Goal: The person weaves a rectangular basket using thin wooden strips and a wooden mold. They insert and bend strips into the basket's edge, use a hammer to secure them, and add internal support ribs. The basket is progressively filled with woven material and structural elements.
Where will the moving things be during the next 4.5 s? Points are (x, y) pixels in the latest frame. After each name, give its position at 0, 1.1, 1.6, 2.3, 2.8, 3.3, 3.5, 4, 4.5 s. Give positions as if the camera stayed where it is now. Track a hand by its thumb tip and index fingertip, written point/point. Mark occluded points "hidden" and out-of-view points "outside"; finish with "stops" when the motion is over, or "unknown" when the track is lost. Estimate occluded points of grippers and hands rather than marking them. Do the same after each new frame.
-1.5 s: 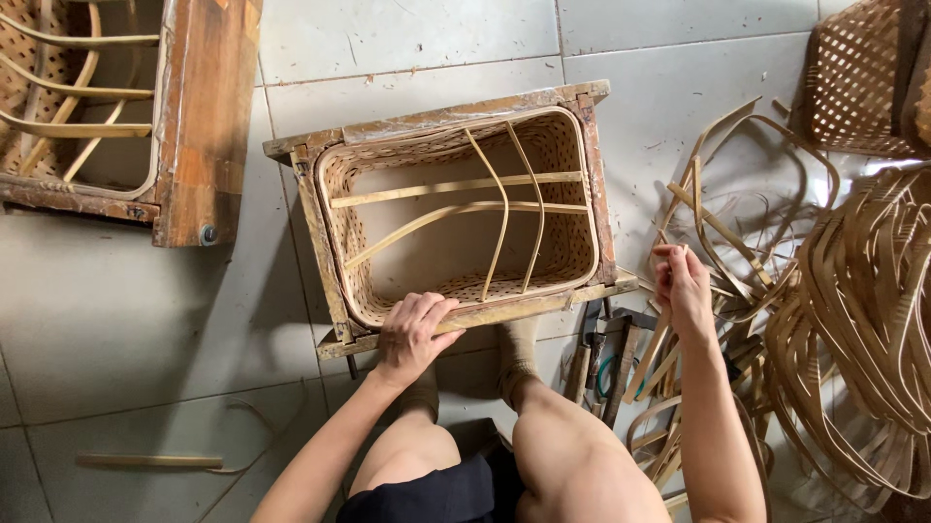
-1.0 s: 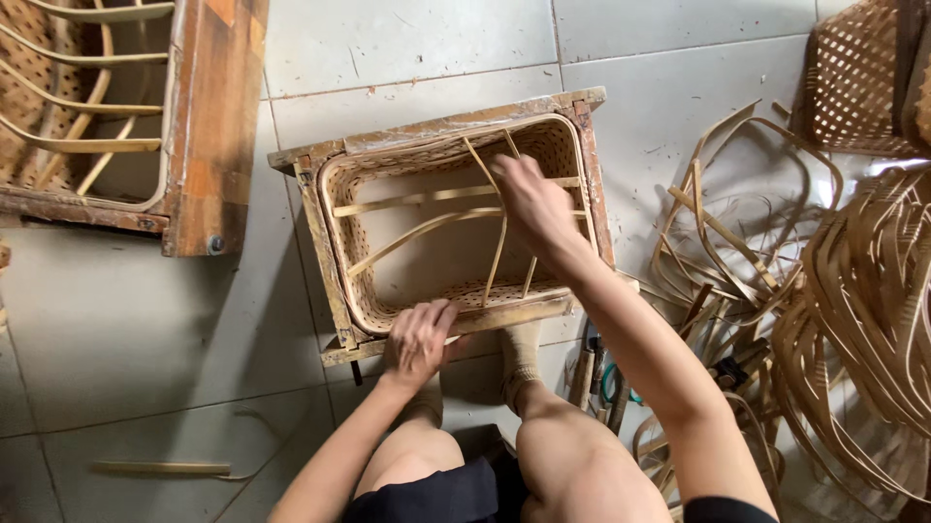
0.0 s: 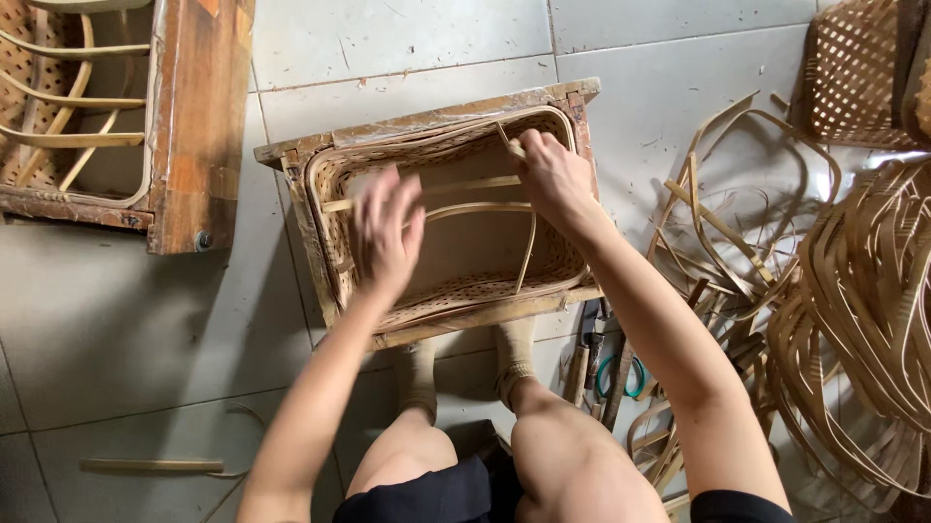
green-handled scissors: (618, 369) (618, 369) (618, 369) (626, 372) (645, 372) (541, 302) (533, 303) (522, 305) (521, 305)
curved yellow bamboo strip: (529, 182) (671, 278) (664, 291) stops
thin pale bamboo strip: (532, 215) (667, 289) (652, 298) stops
left hand: (425, 209)/(416, 183) (449, 320)/(449, 298) (451, 308)/(454, 294) (456, 308)/(458, 294) (460, 308)/(463, 291) (459, 308)/(469, 277) (460, 307)/(467, 272) (461, 305)/(463, 280) (442, 308)/(438, 304)
right hand: (518, 154)/(529, 150) (665, 275)/(677, 259) (609, 355)/(613, 345) (615, 384)/(635, 369) (627, 370)/(636, 356) (535, 324)/(555, 298) (529, 324)/(548, 292) (518, 329)/(530, 287) (512, 329)/(533, 292)

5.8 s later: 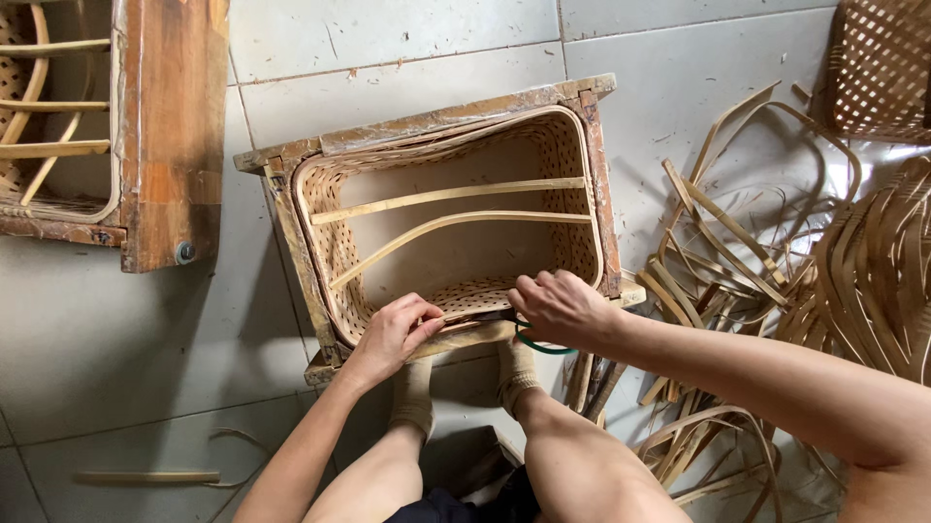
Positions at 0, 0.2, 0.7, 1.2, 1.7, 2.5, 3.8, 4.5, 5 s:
green-handled scissors: (521, 327) (517, 328) (503, 328) (488, 326) (487, 329) (480, 331) (474, 331) (476, 330) (656, 358)
left hand: (440, 322)/(436, 316) (440, 321)/(437, 317) (436, 321)/(434, 315) (412, 327)/(411, 319) (414, 327)/(415, 319) (415, 328)/(406, 310) (403, 332)/(404, 311) (406, 334)/(405, 311) (468, 318)/(466, 304)
right hand: (518, 338)/(538, 297) (509, 346)/(529, 297) (501, 332)/(513, 296) (485, 334)/(501, 298) (481, 339)/(497, 297) (478, 336)/(490, 297) (478, 348)/(484, 298) (480, 339)/(486, 298) (636, 338)/(631, 334)

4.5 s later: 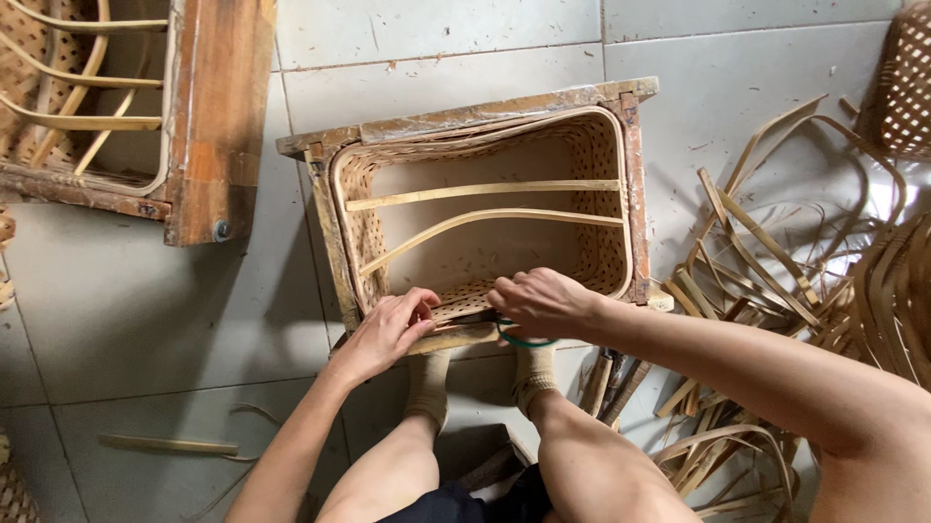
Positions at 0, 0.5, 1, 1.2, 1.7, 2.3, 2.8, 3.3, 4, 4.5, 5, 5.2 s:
green-handled scissors: (505, 325) (689, 366) (657, 436) stops
broad-bladed knife: (596, 379) (596, 379) (596, 379) (596, 379) (596, 379) (596, 379) (596, 379) (631, 344) (630, 319) (630, 314) (639, 343) (638, 347)
thin pale bamboo strip: (682, 306) (682, 306) (682, 306) (682, 306) (683, 299) (728, 286) (736, 393) stops
left hand: (433, 325)/(433, 302) (495, 314)/(493, 300) (520, 310)/(516, 302) (525, 336)/(521, 299) (519, 332)/(525, 297) (528, 336)/(529, 289) (526, 318)/(524, 299) (528, 317)/(526, 286) (524, 311)/(530, 298) stops
right hand: (505, 336)/(514, 296) (664, 345)/(658, 342) (648, 429)/(659, 429) (676, 372)/(682, 374) (672, 277)/(688, 271) (714, 205)/(714, 213) (640, 329)/(648, 321) (617, 343)/(630, 334) (601, 323)/(580, 290) (594, 319)/(578, 294) (592, 340)/(579, 297) (598, 349)/(587, 301)

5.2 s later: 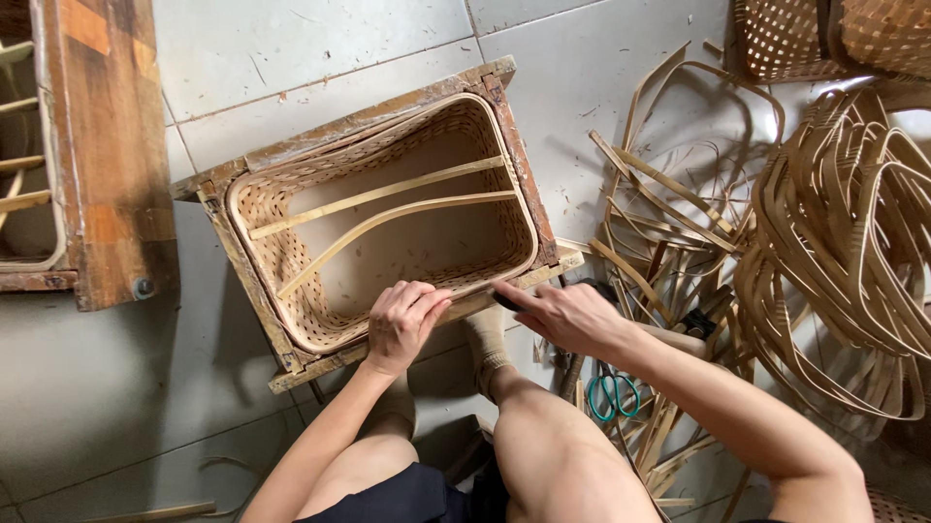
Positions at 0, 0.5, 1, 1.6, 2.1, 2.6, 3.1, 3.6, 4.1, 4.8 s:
broad-bladed knife: (529, 308) (544, 347) (533, 352) stops
curved yellow bamboo strip: (630, 276) (630, 276) (630, 262) (495, 216) (479, 205) (475, 204) (475, 191) stops
thin pale bamboo strip: (638, 331) (638, 331) (638, 331) (638, 331) (638, 331) (638, 331) (638, 331) (627, 320) (634, 267) (432, 228)
left hand: (446, 302)/(444, 294) (456, 319)/(445, 293) (455, 320)/(447, 295) (455, 324)/(447, 294) (415, 198)/(408, 182) (389, 132)/(389, 124) (348, 156)/(348, 147) (400, 241)/(394, 227) (433, 345)/(413, 311) (417, 299)/(398, 279)
right hand: (521, 323)/(499, 279) (547, 339)/(551, 330) (636, 240)/(631, 229) (475, 109)/(471, 117) (439, 125)/(444, 131) (444, 136)/(446, 141) (577, 204)/(598, 177) (616, 303)/(627, 295) (612, 192)/(605, 186) (413, 132)/(412, 150)

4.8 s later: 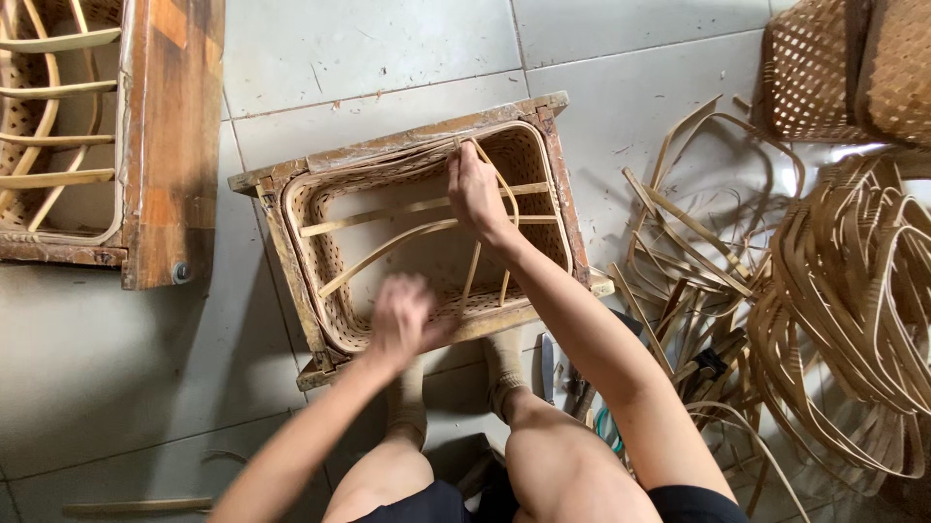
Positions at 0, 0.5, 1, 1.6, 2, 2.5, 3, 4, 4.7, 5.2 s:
pale bamboo strip: hidden hidden hidden hidden (604, 273) (508, 246) (446, 249) (437, 243) stops
brownish bamboo strip: (675, 302) (675, 302) (675, 302) hidden hidden hidden hidden (692, 309) (539, 218) (406, 259)
left hand: (449, 307)/(433, 285) (415, 147)/(413, 145) (415, 146)/(412, 144) (390, 159)/(384, 155) (382, 160)/(380, 158) (383, 152)/(382, 154) (388, 157)/(387, 155) (338, 171)/(344, 171) (338, 169)/(333, 167) (339, 169)/(332, 165)
right hand: (463, 149)/(459, 165) (457, 158)/(457, 174) (442, 165)/(442, 167) (570, 227)/(556, 203) (620, 279)/(628, 273) (507, 160)/(498, 150) (419, 166)/(422, 176) (661, 219)/(663, 216) (567, 110)/(542, 117) (382, 161)/(380, 167)

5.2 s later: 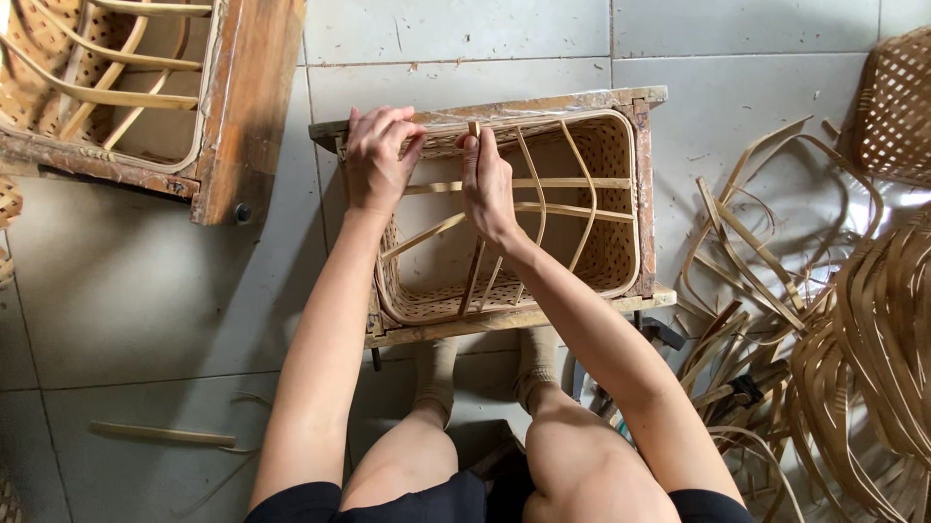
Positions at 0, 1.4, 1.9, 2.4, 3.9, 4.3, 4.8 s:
wooden-handled hammer: (640, 356) (640, 356) (667, 376) (616, 239) (681, 175) (682, 281) (673, 362)
left hand: (421, 137)/(415, 132) (360, 159)/(346, 126) (357, 181)/(332, 160) (377, 188)/(337, 169) (405, 173)/(422, 136) (392, 305)/(381, 288) (391, 294)/(374, 284)
right hand: (471, 134)/(465, 140) (698, 283)/(684, 274) (650, 374)/(669, 372) (606, 265)/(612, 224) (678, 202)/(700, 154) (679, 294)/(701, 262) (661, 371)/(684, 340)

